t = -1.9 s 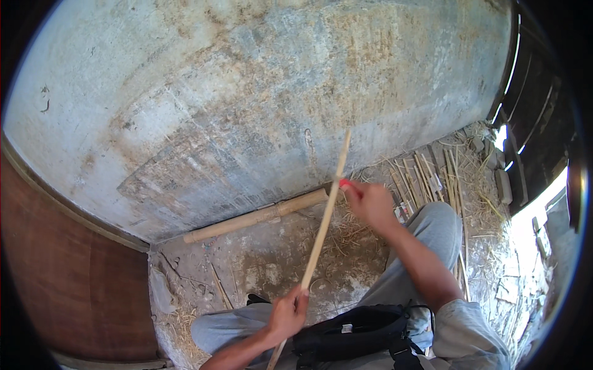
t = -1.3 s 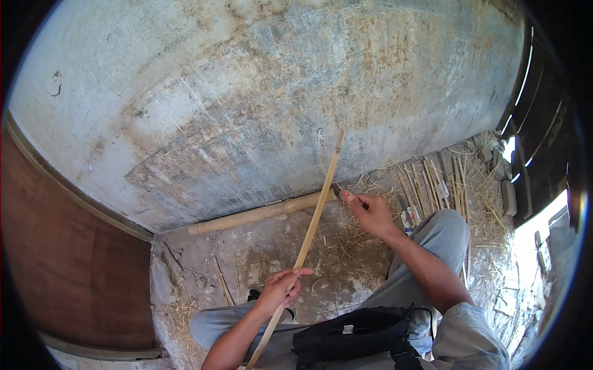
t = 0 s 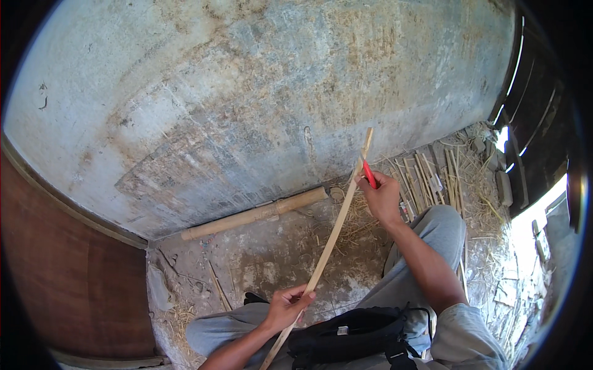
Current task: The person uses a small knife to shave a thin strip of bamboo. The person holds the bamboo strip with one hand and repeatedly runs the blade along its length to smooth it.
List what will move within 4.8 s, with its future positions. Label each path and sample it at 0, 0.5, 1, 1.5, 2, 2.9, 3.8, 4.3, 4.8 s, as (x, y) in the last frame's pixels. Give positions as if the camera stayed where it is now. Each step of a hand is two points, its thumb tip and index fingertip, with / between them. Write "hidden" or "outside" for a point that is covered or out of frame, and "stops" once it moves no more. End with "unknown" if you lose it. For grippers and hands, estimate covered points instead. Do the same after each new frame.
red utility knife: (370, 176) (373, 175) (379, 182) (372, 175) (387, 177) (386, 168) (388, 168) (392, 167) (392, 171)
left hand: (312, 292)/(318, 288) (308, 290)/(317, 294) (307, 290)/(317, 295) (307, 290)/(316, 294) (301, 290)/(313, 297) (304, 291)/(314, 296) (301, 291)/(310, 298) (298, 293)/(308, 299) (294, 295)/(306, 302)
right hand: (359, 180)/(362, 179) (361, 177)/(360, 184) (367, 174)/(366, 184) (367, 177)/(367, 172) (375, 168)/(369, 173) (378, 165)/(375, 166) (379, 166)/(376, 162) (380, 164)/(376, 170) (383, 160)/(376, 166)

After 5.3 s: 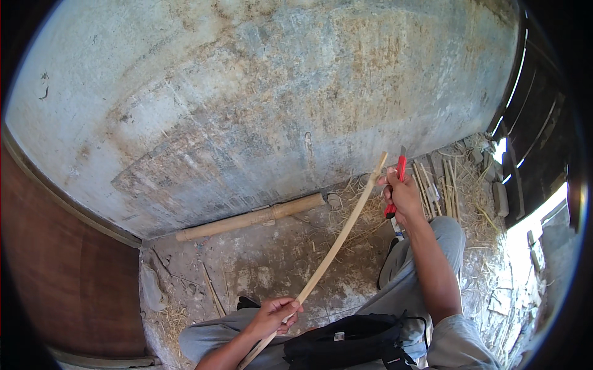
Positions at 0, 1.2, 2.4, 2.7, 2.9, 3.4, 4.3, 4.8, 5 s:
thin bamboo strip: (324, 264) (292, 264) (295, 263) (303, 260) (304, 261) (305, 269) (313, 273) stops
red utility knife: (398, 179) (346, 208) (319, 259) (316, 261) (318, 261) (321, 255) (342, 224) (347, 210) (351, 207)
left hand: (296, 304)/(302, 312) (284, 284)/(294, 293) (307, 287)/(296, 293) (314, 283)/(301, 291) (313, 285)/(304, 291) (308, 292)/(303, 292) (308, 308)/(303, 307) (299, 318)/(294, 316) (295, 318)/(290, 317)
right hand: (389, 167)/(386, 178) (341, 214)/(345, 207) (325, 265)/(327, 257) (325, 268)/(327, 260) (325, 267)/(325, 260) (328, 258)/(324, 252) (353, 225)/(354, 224) (357, 213)/(359, 213) (361, 210)/(362, 211)

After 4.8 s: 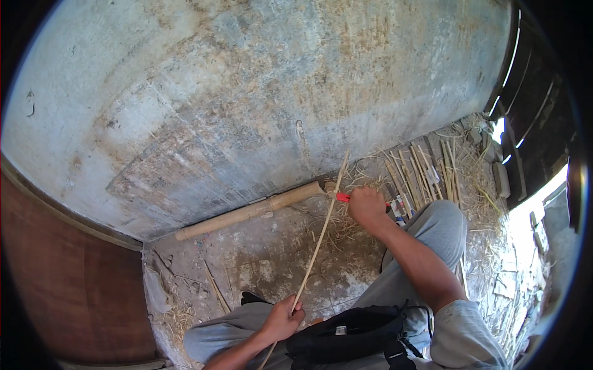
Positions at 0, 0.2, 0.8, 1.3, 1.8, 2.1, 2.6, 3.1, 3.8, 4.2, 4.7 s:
thin bamboo strip: (310, 264) (309, 265) (307, 262) (300, 264) (299, 261) (314, 256) (320, 260) (321, 261) (318, 257) (320, 255) (319, 262)
red utility knife: (345, 198) (349, 195) (352, 191) (339, 205) (337, 207) (369, 170) (359, 173) (363, 171) (357, 174) (356, 175) (369, 167)
left hand: (302, 312)/(296, 311) (297, 312)/(292, 311) (290, 310)/(285, 307) (297, 299)/(290, 303) (302, 289)/(302, 294) (309, 299)/(305, 301) (312, 304)/(308, 304) (313, 306)/(310, 308) (307, 301)/(308, 307) (306, 303)/(307, 305) (306, 306)/(305, 306)
right hand: (356, 200)/(358, 200) (359, 198)/(361, 198) (363, 192)/(364, 193) (340, 213)/(348, 210) (330, 212)/(339, 213) (351, 172)/(357, 172) (353, 175)/(356, 176) (356, 175)/(358, 179) (360, 174)/(359, 170) (363, 181)/(358, 171) (363, 172)/(364, 172)

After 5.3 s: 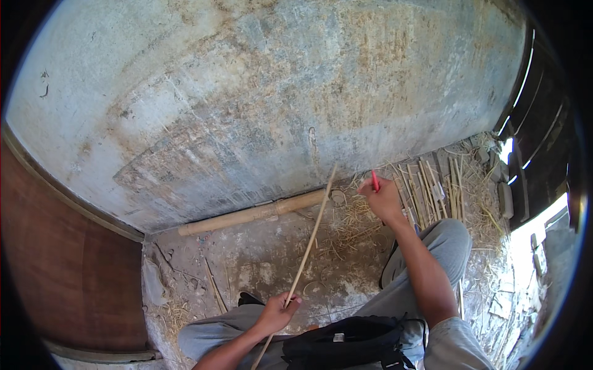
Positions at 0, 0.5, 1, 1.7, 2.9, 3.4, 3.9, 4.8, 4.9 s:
red utility knife: (375, 181) (335, 214) (335, 217) (314, 257) (318, 257) (326, 240) (329, 229) (352, 198) (352, 198)
left hand: (301, 301)/(299, 304) (302, 294)/(299, 296) (306, 295)/(299, 298) (309, 297)/(295, 300) (303, 304)/(297, 304) (302, 312)/(295, 312) (298, 311)/(292, 312) (287, 315)/(285, 313) (289, 315)/(284, 314)
right hand: (364, 187)/(362, 189) (339, 222)/(339, 210) (336, 224)/(338, 214) (314, 263)/(323, 255) (332, 258)/(334, 255) (338, 240)/(340, 239) (343, 230)/(344, 229) (364, 206)/(365, 205) (366, 203)/(366, 202)

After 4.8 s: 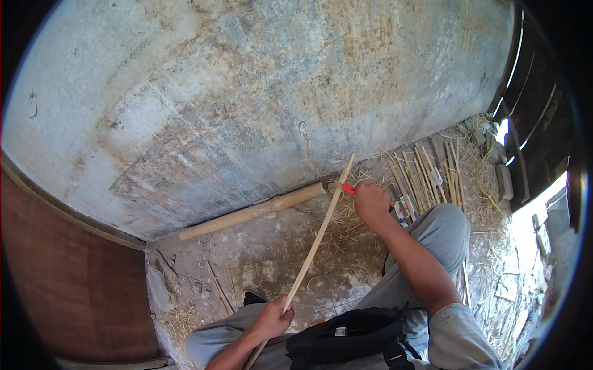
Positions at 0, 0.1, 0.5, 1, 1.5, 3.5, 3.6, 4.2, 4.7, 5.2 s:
thin bamboo strip: (306, 265) (306, 265) (299, 264) (315, 266) (316, 267) (326, 262) (326, 262) (325, 260) (323, 259) (302, 274)
red utility knife: (349, 189) (349, 189) (355, 182) (354, 180) (349, 179) (384, 182) (386, 183) (393, 180) (392, 180) (383, 182)
left hand: (292, 312)/(290, 310) (293, 312)/(289, 312) (295, 311)/(285, 313) (303, 314)/(298, 314) (306, 315)/(298, 316) (312, 317)/(301, 317) (312, 318)/(300, 318) (310, 309)/(305, 304) (310, 305)/(304, 299) (280, 314)/(275, 308)
right hand: (362, 196)/(362, 195) (364, 194)/(363, 193) (353, 188)/(359, 184) (347, 186)/(353, 182) (350, 184)/(353, 183) (376, 168)/(371, 177) (378, 168)/(372, 177) (388, 160)/(380, 167) (388, 159)/(378, 165) (373, 171)/(370, 182)

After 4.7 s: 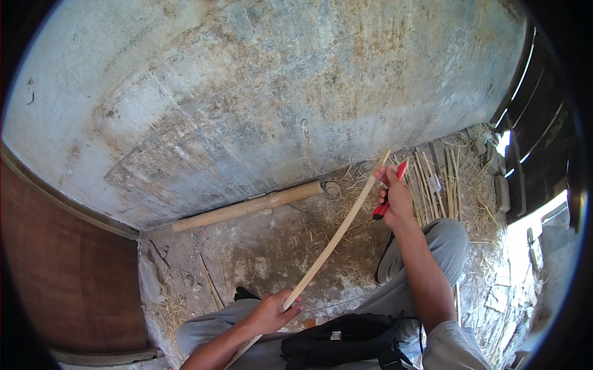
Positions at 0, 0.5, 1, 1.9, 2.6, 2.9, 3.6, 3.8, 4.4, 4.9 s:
thin bamboo strip: (319, 263) (296, 277) (269, 298) (172, 279) (167, 162) (187, 82) (272, 238) (294, 248) (298, 251) (298, 259)
red utility knife: (393, 187) (384, 189) (368, 209) (325, 228) (308, 224) (317, 208) (355, 187) (358, 195) (317, 240) (309, 247)
left hand: (303, 308)/(297, 301) (272, 315)/(267, 308) (241, 329)/(238, 314) (190, 276)/(190, 271) (222, 196)/(230, 183) (220, 207)/(244, 196) (241, 280)/(232, 285) (271, 284)/(273, 294) (297, 269)/(297, 268) (294, 278)/(298, 278)
right hand: (390, 165)/(380, 171) (375, 176)/(371, 187) (357, 196)/(356, 207) (313, 245)/(319, 220) (295, 234)/(303, 226) (303, 214)/(309, 209) (340, 199)/(351, 172) (353, 214)/(365, 191) (317, 245)/(325, 243) (308, 253)/(314, 245)

